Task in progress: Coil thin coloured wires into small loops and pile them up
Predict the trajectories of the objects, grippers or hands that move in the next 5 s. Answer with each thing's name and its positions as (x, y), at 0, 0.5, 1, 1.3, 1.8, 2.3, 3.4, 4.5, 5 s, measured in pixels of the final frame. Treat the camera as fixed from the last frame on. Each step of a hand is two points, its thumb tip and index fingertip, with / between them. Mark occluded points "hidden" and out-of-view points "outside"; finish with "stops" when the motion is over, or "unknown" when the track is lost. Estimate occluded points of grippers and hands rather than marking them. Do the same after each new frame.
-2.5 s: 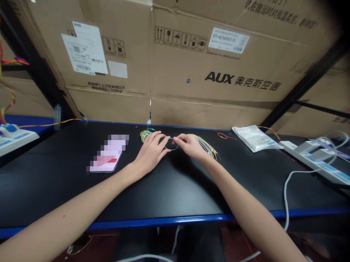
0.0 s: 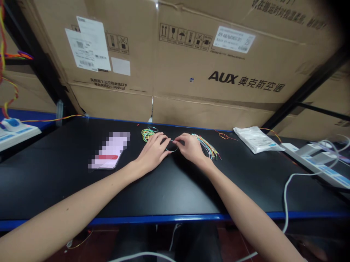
thin green wire: (171, 146) (171, 145) (171, 147) (171, 147) (172, 146) (172, 147) (172, 146) (166, 141) (149, 135)
left hand: (170, 151)/(171, 142) (169, 151)/(172, 142) (169, 152)/(172, 144) (169, 151)/(172, 143) (169, 151)/(171, 143) (169, 152)/(172, 144) (170, 151)/(172, 143) (167, 146)/(167, 135) (152, 136)/(147, 130)

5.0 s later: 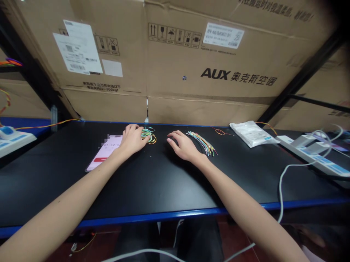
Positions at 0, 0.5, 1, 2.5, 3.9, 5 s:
thin green wire: hidden hidden hidden (192, 145) (174, 137) (169, 135)
left hand: (149, 136)/(144, 130) (155, 136)/(151, 129) (174, 169)/(176, 155) (174, 168)/(176, 155) (167, 147)/(168, 151) (161, 131)/(164, 134)
right hand: (168, 140)/(167, 138) (181, 133)/(179, 133) (195, 135)/(195, 136) (193, 121)/(190, 125) (184, 128)/(178, 129) (182, 129)/(173, 133)

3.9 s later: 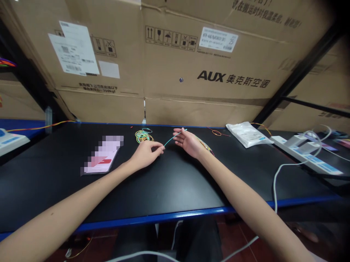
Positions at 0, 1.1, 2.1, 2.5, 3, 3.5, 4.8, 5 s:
thin green wire: (172, 138) (167, 136) (166, 141) (165, 142) (166, 145) (167, 146) (164, 139) (165, 140)
left hand: (164, 148)/(166, 152) (158, 132)/(162, 135) (159, 133)/(162, 137) (160, 134)/(163, 139) (163, 136)/(168, 143) (164, 138)/(168, 145) (155, 132)/(160, 136) (156, 134)/(161, 138)
right hand: (181, 129)/(175, 130) (179, 130)/(170, 135) (175, 134)/(165, 140) (175, 134)/(166, 141) (176, 135)/(166, 140) (176, 134)/(166, 140) (177, 134)/(168, 137) (177, 136)/(170, 136)

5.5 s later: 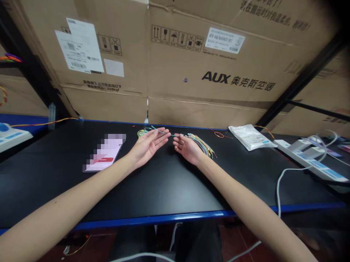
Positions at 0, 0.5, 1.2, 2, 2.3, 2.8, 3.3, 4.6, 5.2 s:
thin green wire: (168, 135) (168, 141) (171, 149) (168, 149) (168, 150) (167, 152) stops
left hand: (159, 131)/(164, 131) (160, 133)/(165, 134) (166, 139)/(169, 142) (163, 143)/(168, 144) (160, 147)/(165, 147) (159, 146)/(163, 147) (158, 148)/(163, 150) (162, 148)/(164, 152) (162, 150)/(164, 154)
right hand: (179, 135)/(176, 136) (180, 135)/(176, 136) (175, 136)/(177, 136) (174, 142)/(169, 142) (172, 144)/(169, 144) (171, 146)/(168, 146) (171, 147)/(170, 150) (170, 147)/(166, 148) (171, 149)/(166, 151)

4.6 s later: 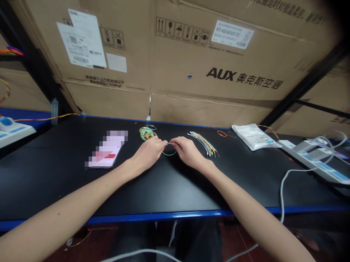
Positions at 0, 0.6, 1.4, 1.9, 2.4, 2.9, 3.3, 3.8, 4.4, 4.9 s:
left hand: (164, 146)/(166, 150) (164, 148)/(165, 151) (165, 145)/(166, 148) (167, 147)/(167, 149) (164, 146)/(165, 148) (172, 152)/(171, 139) (171, 152)/(172, 142) (172, 151)/(170, 143) (173, 153)/(173, 144) (171, 154)/(172, 146)
right hand: (173, 144)/(169, 145) (173, 147)/(168, 148) (173, 143)/(172, 142) (173, 143)/(170, 145) (171, 146)/(170, 144) (175, 142)/(175, 144) (175, 143)/(174, 145) (176, 141)/(174, 137) (177, 142)/(173, 132) (177, 144)/(172, 140)

